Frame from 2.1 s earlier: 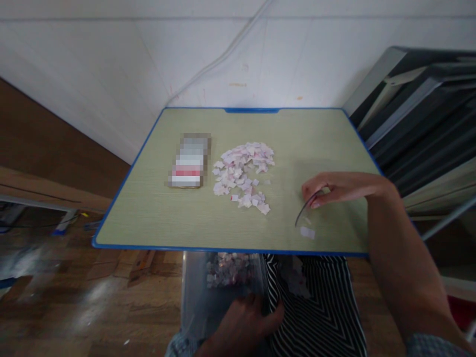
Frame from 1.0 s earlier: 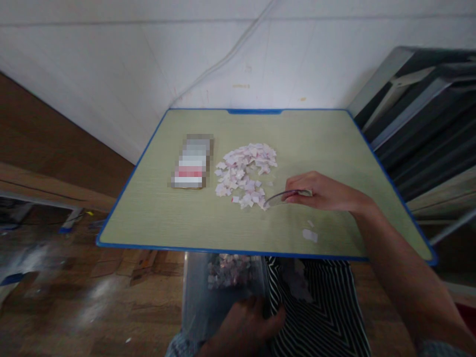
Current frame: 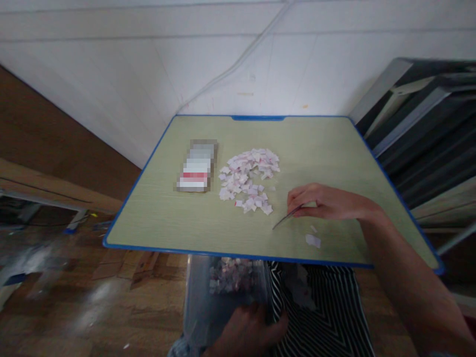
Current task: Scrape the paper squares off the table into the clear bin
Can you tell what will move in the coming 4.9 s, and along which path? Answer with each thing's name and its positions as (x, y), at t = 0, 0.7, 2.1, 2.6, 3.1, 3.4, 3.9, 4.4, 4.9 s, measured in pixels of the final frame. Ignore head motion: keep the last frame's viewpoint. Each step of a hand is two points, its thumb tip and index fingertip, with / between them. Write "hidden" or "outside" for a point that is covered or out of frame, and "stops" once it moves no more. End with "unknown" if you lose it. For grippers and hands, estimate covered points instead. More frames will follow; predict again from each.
clear plastic protractor: (292, 214) (287, 198) (295, 198) (298, 197) (297, 196) (295, 194) (291, 197) (291, 198) (297, 195)
right hand: (290, 215)/(288, 221) (286, 200)/(286, 205) (296, 197)/(300, 204) (301, 195)/(308, 202) (299, 195)/(307, 201) (299, 194)/(306, 200) (293, 198)/(300, 205) (295, 198)/(302, 206) (300, 193)/(306, 200)

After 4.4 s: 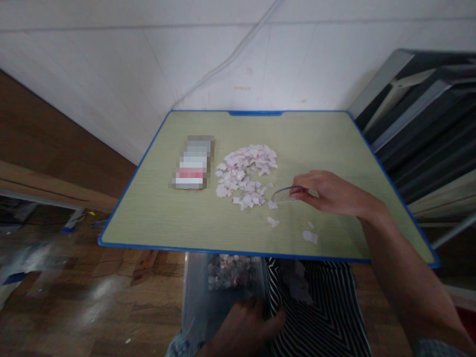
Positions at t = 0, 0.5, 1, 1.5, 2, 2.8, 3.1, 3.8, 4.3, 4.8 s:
clear plastic protractor: (288, 194) (295, 191) (293, 186) (310, 204) (291, 198) (306, 202) (300, 194) (279, 211) (283, 205) (273, 207)
paper square: (272, 204) (277, 201) (275, 203) (301, 218) stops
right hand: (292, 194)/(299, 202) (297, 189)/(303, 196) (295, 188)/(301, 196) (313, 202)/(322, 209) (292, 199)/(296, 206) (310, 203)/(315, 208) (304, 196)/(308, 201) (279, 210)/(278, 210) (283, 207)/(288, 206) (273, 209)/(279, 207)

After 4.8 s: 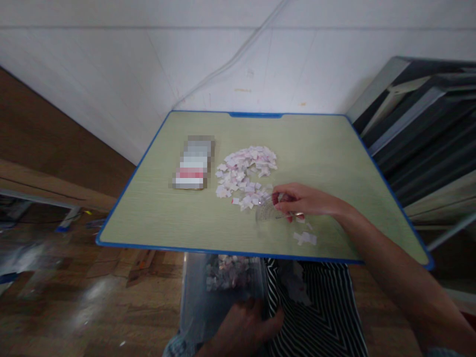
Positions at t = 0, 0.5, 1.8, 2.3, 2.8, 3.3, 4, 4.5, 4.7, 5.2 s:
clear plastic protractor: (273, 208) (291, 184) (290, 185) (292, 189) (282, 192) (278, 203) (286, 188) (297, 191) (298, 193) (284, 189)
paper square: hidden hidden hidden hidden hidden hidden (267, 199) (279, 205) (282, 207) (285, 206)
right hand: (273, 211)/(278, 208) (294, 186)/(297, 187) (293, 186)/(294, 189) (294, 190)/(296, 193) (285, 193)/(287, 195) (280, 204)/(283, 207) (290, 189)/(290, 194) (299, 191)/(302, 195) (301, 192)/(305, 197) (289, 189)/(290, 194)

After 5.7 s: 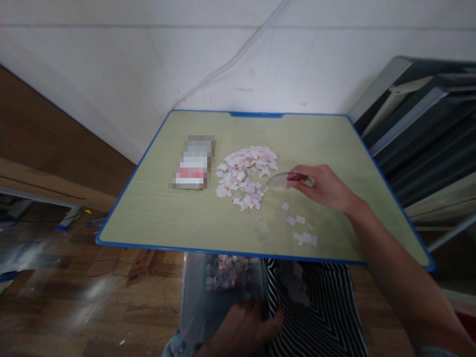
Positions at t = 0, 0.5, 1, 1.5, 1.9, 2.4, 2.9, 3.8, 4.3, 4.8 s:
clear plastic protractor: (283, 181) (287, 190) (285, 185) (288, 193) (283, 186) (278, 182) (287, 184) (279, 212) (284, 202) (287, 245)
paper square: hidden hidden hidden (268, 206) (279, 207) stops
right hand: (289, 182)/(287, 185) (291, 189)/(290, 193) (290, 185)/(287, 187) (292, 190)/(289, 193) (288, 186)/(283, 187) (281, 183)/(275, 182) (294, 184)/(286, 184) (283, 209)/(280, 213) (285, 199)/(282, 201) (289, 243)/(287, 246)

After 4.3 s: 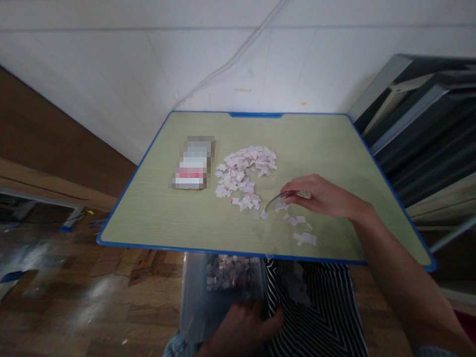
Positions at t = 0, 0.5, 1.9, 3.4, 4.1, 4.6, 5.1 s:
clear plastic protractor: (283, 201) (286, 244) (279, 204) (298, 185) (299, 222) (307, 240) (313, 255)
paper square: (311, 239) (311, 239) (311, 239) (311, 239) (311, 239) (315, 253) hidden
paper square: (298, 238) (298, 238) (298, 238) (298, 238) (298, 238) (304, 255) hidden
right hand: (284, 199)/(281, 201) (288, 243)/(286, 245) (285, 203)/(276, 202) (301, 188)/(303, 190) (303, 223)/(311, 227) (311, 242)/(321, 249) (318, 256)/(327, 264)

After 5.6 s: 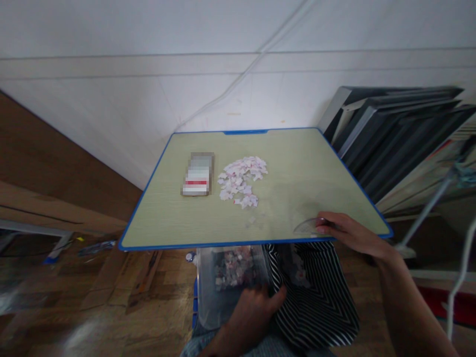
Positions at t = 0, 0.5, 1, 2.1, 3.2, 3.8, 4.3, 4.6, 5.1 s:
clear plastic protractor: (310, 225) (321, 224) (322, 232) (236, 232) (264, 186) (269, 191) (270, 195) (278, 198) (271, 190)
paper square: hidden hidden hidden hidden hidden (255, 205) (255, 205) (267, 211) (271, 215)
right hand: (314, 227)/(321, 234) (324, 226)/(331, 231) (327, 231)/(331, 235) (245, 230)/(247, 234) (268, 189)/(275, 192) (271, 190)/(280, 193) (272, 194)/(280, 197) (279, 196)/(290, 199) (273, 189)/(282, 193)

